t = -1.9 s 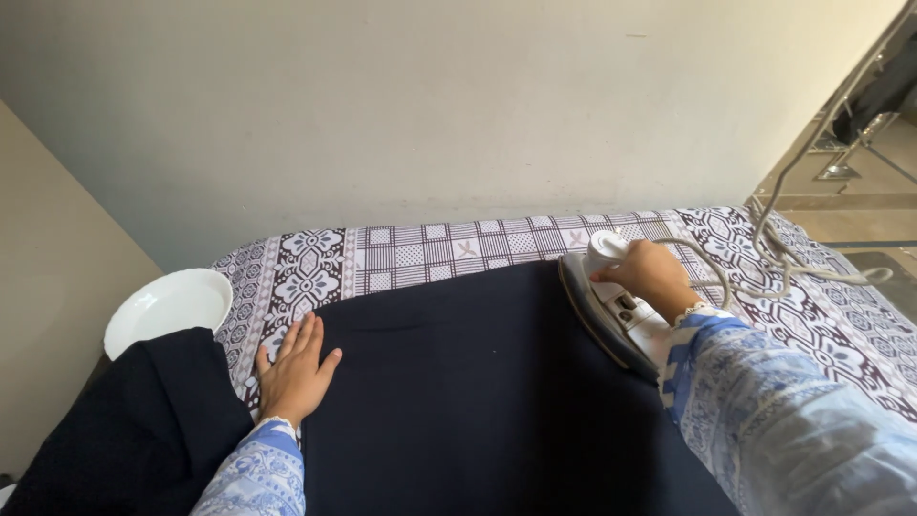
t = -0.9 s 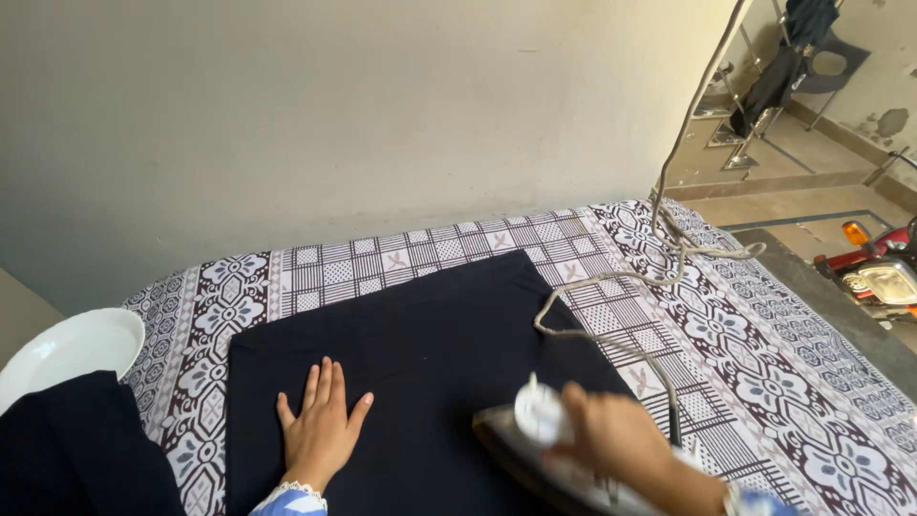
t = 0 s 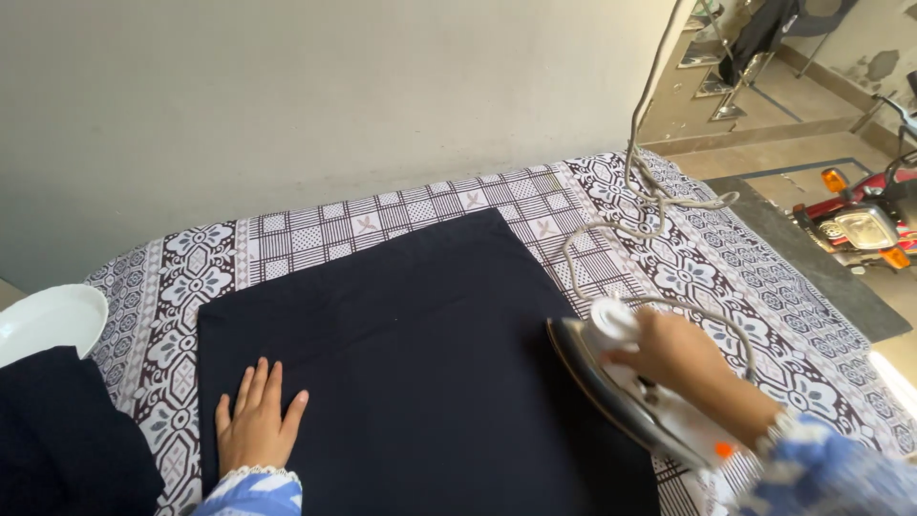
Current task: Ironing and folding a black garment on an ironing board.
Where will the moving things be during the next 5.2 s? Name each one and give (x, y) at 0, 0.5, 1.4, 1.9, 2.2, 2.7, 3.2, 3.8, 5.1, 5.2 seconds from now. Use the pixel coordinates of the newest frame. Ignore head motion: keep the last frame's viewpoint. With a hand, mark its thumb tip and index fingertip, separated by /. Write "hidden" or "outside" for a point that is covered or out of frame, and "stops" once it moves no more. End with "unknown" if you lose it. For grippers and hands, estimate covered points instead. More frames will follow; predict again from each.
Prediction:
white electric iron: (642, 390) (538, 430) (367, 435) (359, 420) (316, 319) (298, 426) (246, 349) outside (475, 449) (483, 384)
left hand: (302, 394)/(274, 364) (235, 427)/(216, 402) (200, 441)/(194, 407) (197, 448)/(184, 410) (195, 450)/(179, 413) (148, 447)/(140, 416) (149, 447)/(138, 415) (25, 485)/(90, 422) (348, 406)/(327, 368) (350, 410)/(327, 371)
right hand: (605, 360)/(641, 334) (534, 450)/(532, 395) (355, 464)/(359, 405) (353, 444)/(352, 389) (291, 326)/(303, 278) (281, 441)/(287, 385) (212, 354)/(225, 308) outside (450, 447)/(471, 393) (458, 376)/(486, 331)

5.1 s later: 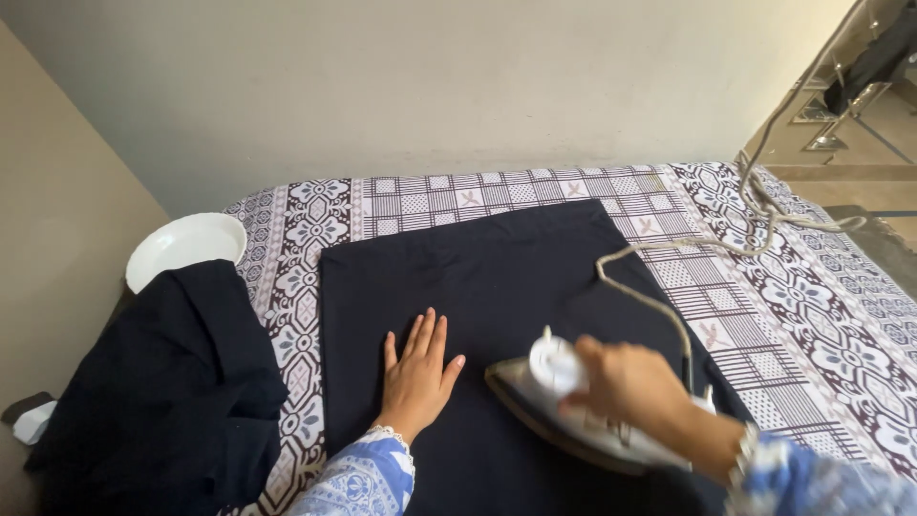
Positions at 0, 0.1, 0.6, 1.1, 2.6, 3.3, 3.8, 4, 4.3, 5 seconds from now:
white electric iron: (595, 410) (600, 355) (662, 339) (805, 413) (764, 256) (874, 326) (896, 321) stops
smooth black garment: (494, 351) (494, 351) (494, 351) (494, 351) (494, 351) (494, 351) (494, 351) (494, 351) (494, 351) (515, 404)
left hand: (459, 355)/(440, 318) (460, 359)/(439, 320) (503, 357)/(478, 316) (625, 394)/(609, 350) (667, 388)/(643, 340) (665, 399)/(648, 351) (608, 409)/(586, 358) (518, 380)/(482, 345) (433, 388)/(384, 366) (364, 380)/(361, 378)
right hand: (561, 407)/(584, 362) (570, 345)/(600, 308) (630, 311)/(668, 291) (765, 374)/(814, 362) (760, 235)/(796, 238) (890, 363)/(894, 348) outside (883, 383)/outside (672, 377)/(673, 354) (645, 333)/(654, 332)

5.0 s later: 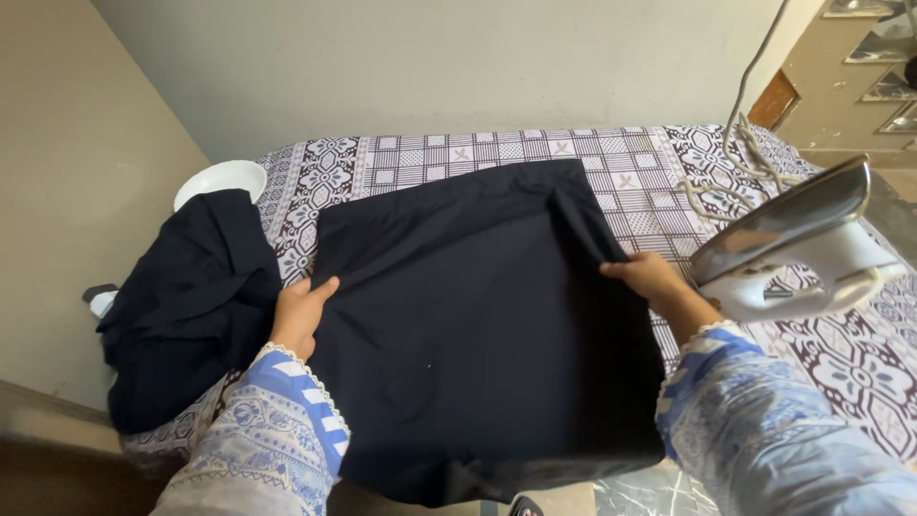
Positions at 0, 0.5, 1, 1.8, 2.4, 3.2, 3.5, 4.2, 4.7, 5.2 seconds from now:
smooth black garment: (480, 330) (487, 380) (547, 266) (464, 188) (470, 213) (457, 308) (459, 316) (459, 322) (460, 325) (469, 315)
left hand: (336, 280)/(337, 282) (281, 266)/(274, 267) (182, 35)/(196, 36) (285, 31)/(289, 35) (402, 203)/(387, 169) (357, 389)/(324, 374) (369, 387)/(349, 386) (362, 387)/(352, 403) (363, 404)/(344, 420) (341, 440)/(338, 448)
right hand: (601, 271)/(615, 273) (715, 228)/(684, 241) outside outside (535, 182)/(553, 142) (530, 405)/(545, 359) (563, 388)/(589, 365) (569, 387)/(583, 393) (562, 386)/(573, 398) (577, 404)/(581, 413)

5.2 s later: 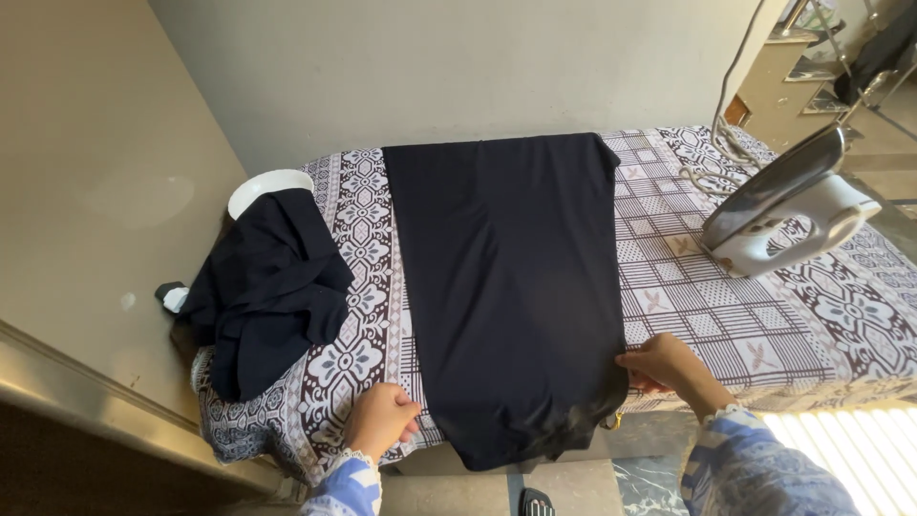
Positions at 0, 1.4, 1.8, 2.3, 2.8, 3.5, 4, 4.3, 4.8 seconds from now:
white electric iron: (788, 208) (788, 208) (788, 208) (788, 208) (788, 208) (788, 208) (788, 208) (791, 195) (761, 205)
smooth black garment: (513, 294) (498, 239) stops
left hand: (420, 402)/(417, 411) (417, 220)/(389, 202) (471, 202)/(448, 183) (507, 230)/(482, 204) (538, 282)/(521, 254) (611, 332)/(600, 292) (681, 308)/(665, 272) (696, 297)/(675, 267) (691, 297)/(668, 267)
right hand: (620, 354)/(623, 364) (565, 215)/(591, 192) (536, 202)/(550, 179) (532, 224)/(555, 192) (585, 282)/(610, 253) (743, 274)/(791, 229) (813, 227)/(862, 188) (822, 207)/(853, 196) (841, 197)/(786, 207)

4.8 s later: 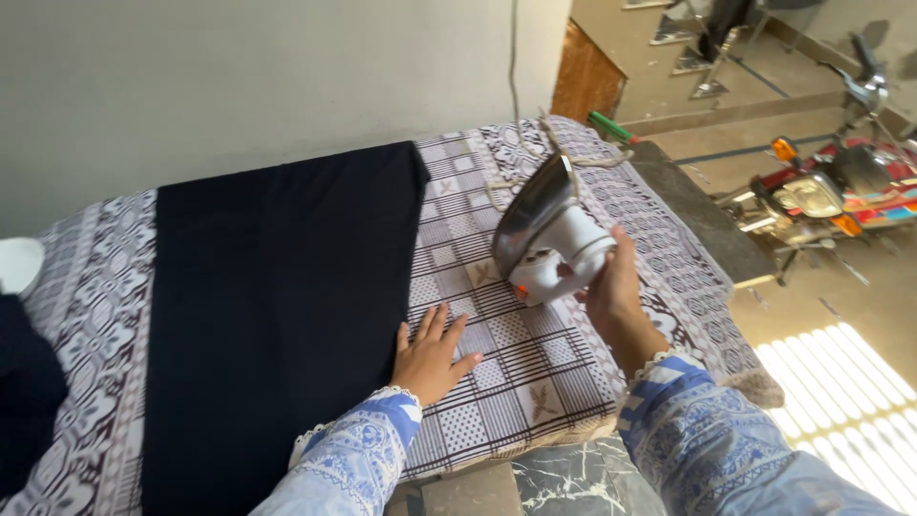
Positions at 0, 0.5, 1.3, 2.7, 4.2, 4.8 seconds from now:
white electric iron: (550, 235) (485, 278) (315, 241) (300, 241) (228, 294) (301, 375)
left hand: (480, 356)/(463, 315) (245, 387)/(221, 359) (129, 305)/(129, 279) (157, 239)/(155, 238) (32, 302)/(56, 300) (152, 300)/(145, 279)
right hand: (616, 228)/(573, 237) (441, 281)/(453, 265) (206, 235)/(235, 203) (197, 230)/(219, 196) (109, 309)/(132, 263) (189, 400)/(203, 348)

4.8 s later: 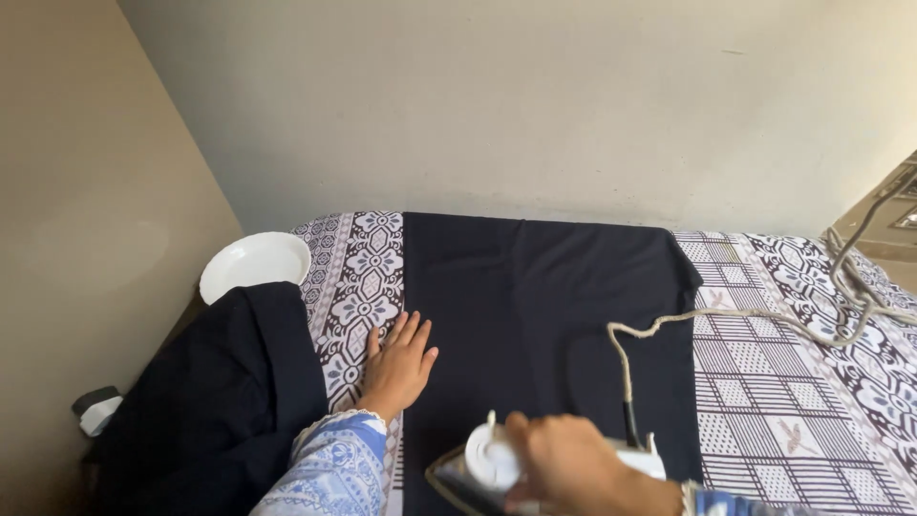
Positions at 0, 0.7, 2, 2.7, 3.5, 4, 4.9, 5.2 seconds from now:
white electric iron: (537, 476) (534, 279) (682, 423) (718, 392) outside (655, 316) outside outside
left hand: (434, 349)/(426, 322) (425, 340)/(415, 317) (505, 373)/(487, 337) (505, 375)/(487, 339) (503, 379)/(485, 341) (475, 360)/(449, 329) (457, 427)/(440, 380) (434, 436)/(428, 392)
right hand: (510, 511)/(518, 445) (514, 277)/(528, 245) (651, 394)/(678, 376) (698, 366)/(720, 345) outside/(668, 490) (634, 303)/(651, 275) outside outside

